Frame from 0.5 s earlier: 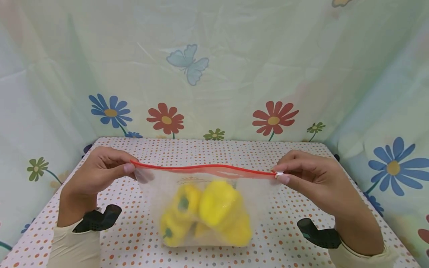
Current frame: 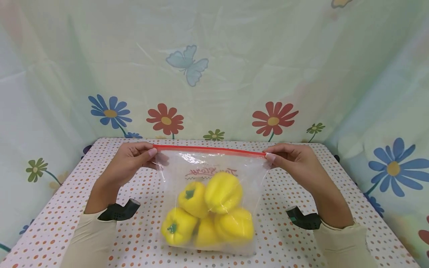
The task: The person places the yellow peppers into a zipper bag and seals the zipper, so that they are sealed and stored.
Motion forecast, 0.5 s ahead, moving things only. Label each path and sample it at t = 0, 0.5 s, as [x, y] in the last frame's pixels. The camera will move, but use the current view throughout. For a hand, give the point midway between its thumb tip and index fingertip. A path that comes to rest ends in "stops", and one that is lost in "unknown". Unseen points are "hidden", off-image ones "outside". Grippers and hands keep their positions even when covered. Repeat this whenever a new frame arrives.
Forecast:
left hand: [169, 154] [182, 153]
right hand: [274, 156] [260, 146]

